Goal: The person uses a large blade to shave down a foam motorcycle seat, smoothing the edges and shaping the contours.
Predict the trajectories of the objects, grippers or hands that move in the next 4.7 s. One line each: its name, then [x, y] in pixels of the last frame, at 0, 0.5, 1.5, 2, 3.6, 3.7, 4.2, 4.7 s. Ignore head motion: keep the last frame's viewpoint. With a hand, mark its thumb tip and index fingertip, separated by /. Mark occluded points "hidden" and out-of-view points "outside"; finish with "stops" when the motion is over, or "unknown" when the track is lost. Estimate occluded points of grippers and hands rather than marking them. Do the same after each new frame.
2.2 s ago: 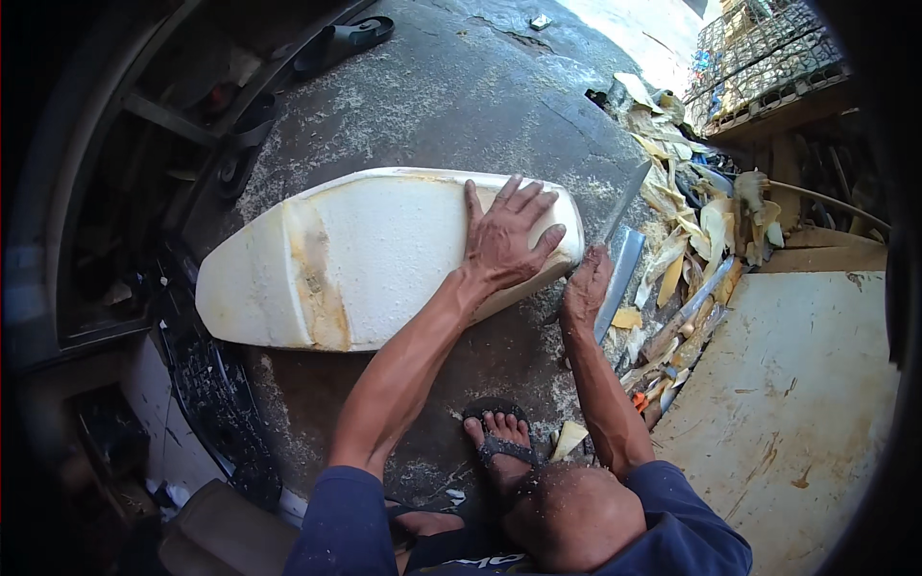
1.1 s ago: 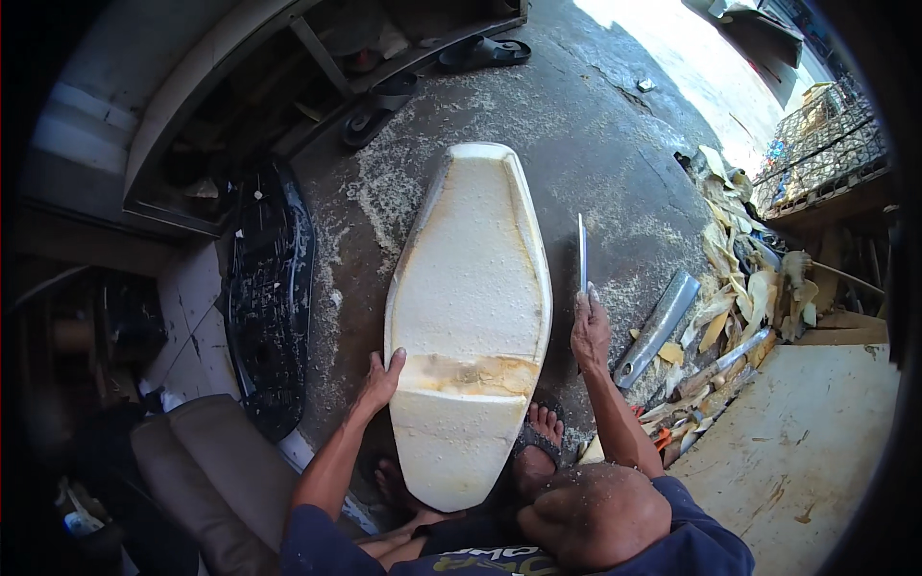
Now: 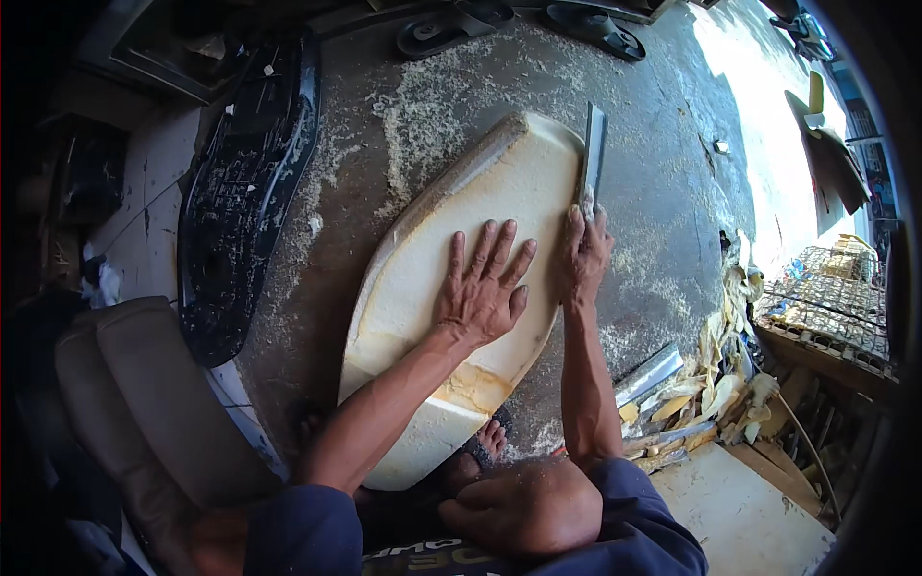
flat metal rasp blade: [592, 170] [560, 290] [576, 222] [564, 276] [580, 169] [552, 308] [588, 174] [576, 218]
right hand: [573, 219]/[567, 224] [553, 280]/[553, 267] [556, 270]/[555, 258] [545, 318]/[548, 300] [557, 272]/[558, 264] [546, 261]/[547, 251] [562, 251]/[562, 238] [550, 281]/[550, 266]

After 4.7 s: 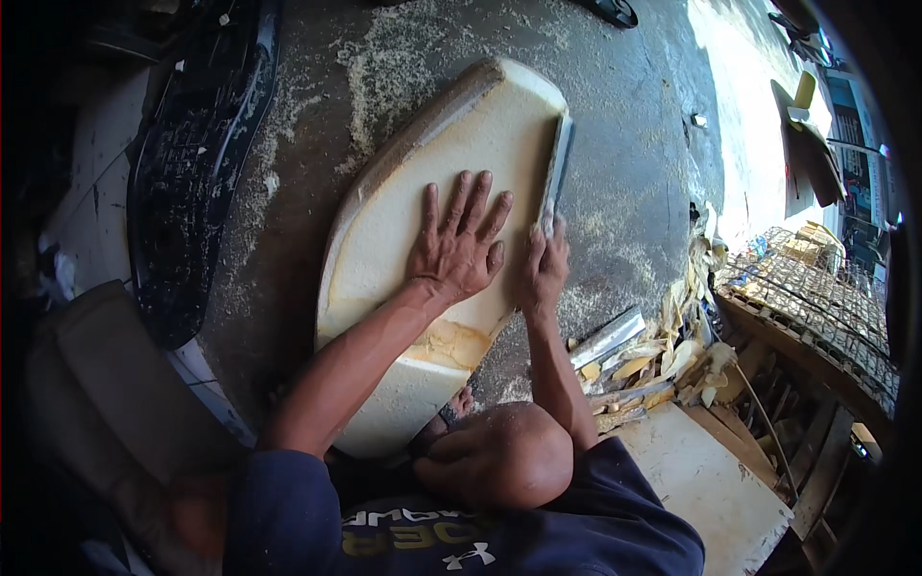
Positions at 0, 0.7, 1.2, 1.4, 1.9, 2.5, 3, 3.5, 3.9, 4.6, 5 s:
cream foam motorcycle seat: [435, 256] [444, 240] [450, 232] [452, 245] [448, 222] [459, 239] [449, 234] [452, 215] [454, 217] [440, 228] [440, 235]
flat metal rasp blade: [555, 183] [536, 144] [512, 279] [542, 97] [512, 221] [538, 131] [521, 143] [502, 284] [509, 287] [525, 142] [541, 127]
left hand: [491, 250]/[503, 198] [476, 248]/[489, 196] [473, 245]/[482, 196] [476, 249]/[482, 200] [465, 245]/[476, 194] [475, 245]/[483, 196] [465, 247]/[475, 198] [470, 247]/[480, 196] [467, 246]/[479, 195] [463, 251]/[476, 198] [475, 253]/[486, 202]
right hand: [525, 244]/[524, 228] [512, 219]/[516, 206] [491, 291]/[501, 267] [508, 170]/[515, 154] [493, 270]/[498, 247] [509, 210]/[516, 197] [500, 237]/[505, 217] [490, 315]/[493, 291] [488, 312]/[494, 289] [508, 216]/[508, 205] [520, 197]/[520, 187]

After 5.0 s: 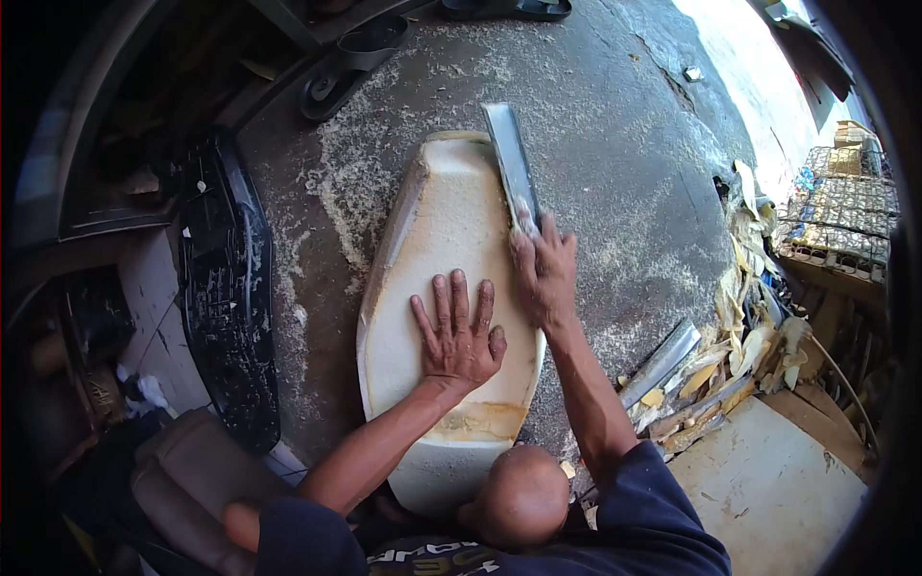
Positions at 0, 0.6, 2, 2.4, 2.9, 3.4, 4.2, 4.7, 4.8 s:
cream foam motorcycle seat: [449, 324] [444, 320] [452, 338] [409, 344] [382, 332] [463, 436] [481, 464] stops
flat metal rasp blade: [514, 177] [529, 242] [659, 382] [605, 370] [605, 338] [547, 312] [594, 333] [585, 351] [494, 400]
left hand: [491, 328]/[482, 280] [497, 327]/[486, 281] [524, 424]/[529, 399] [450, 452]/[446, 440] [283, 356]/[286, 353] [385, 473]/[370, 449] [420, 512]/[415, 499] [419, 517]/[417, 510] [420, 520]/[418, 510]
right hand: [516, 262]/[516, 249] [521, 290]/[520, 271] [653, 396]/[657, 372] [585, 387]/[593, 366] [588, 365]/[588, 349] [563, 361]/[533, 326] [585, 385]/[551, 359] [556, 403]/[520, 385] [531, 425]/[487, 417]

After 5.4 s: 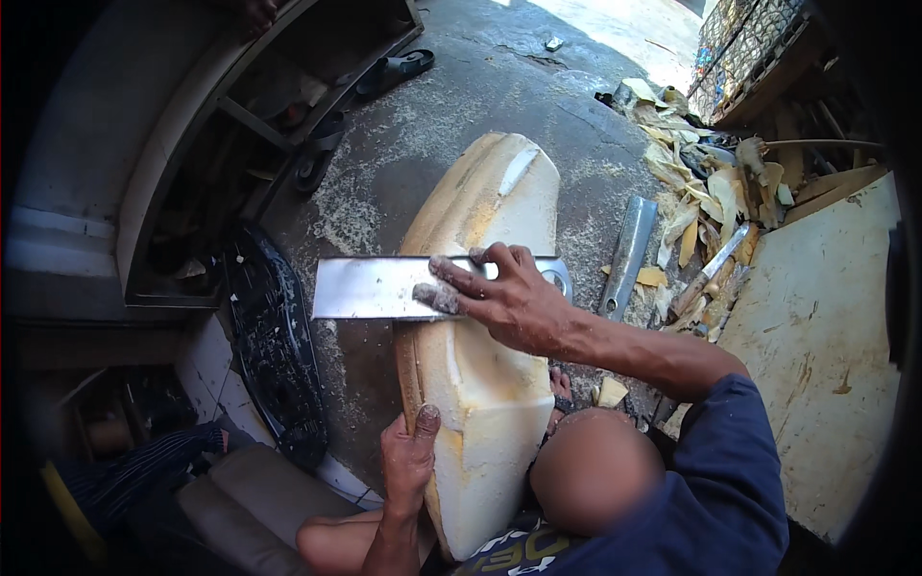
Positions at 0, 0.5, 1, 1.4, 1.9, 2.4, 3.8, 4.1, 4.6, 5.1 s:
flat metal rasp blade: [436, 288] [437, 283] [444, 269] [425, 322] [432, 324] [437, 310] [435, 306] [423, 315] [437, 297] [455, 262]
right hand: [487, 293]/[450, 277] [486, 289]/[443, 268] [482, 297]/[444, 276] [479, 315]/[438, 297] [476, 310]/[434, 298] [483, 302]/[442, 286] [484, 308]/[441, 290] [478, 304]/[430, 286] [477, 300]/[439, 284] [492, 275]/[457, 255]

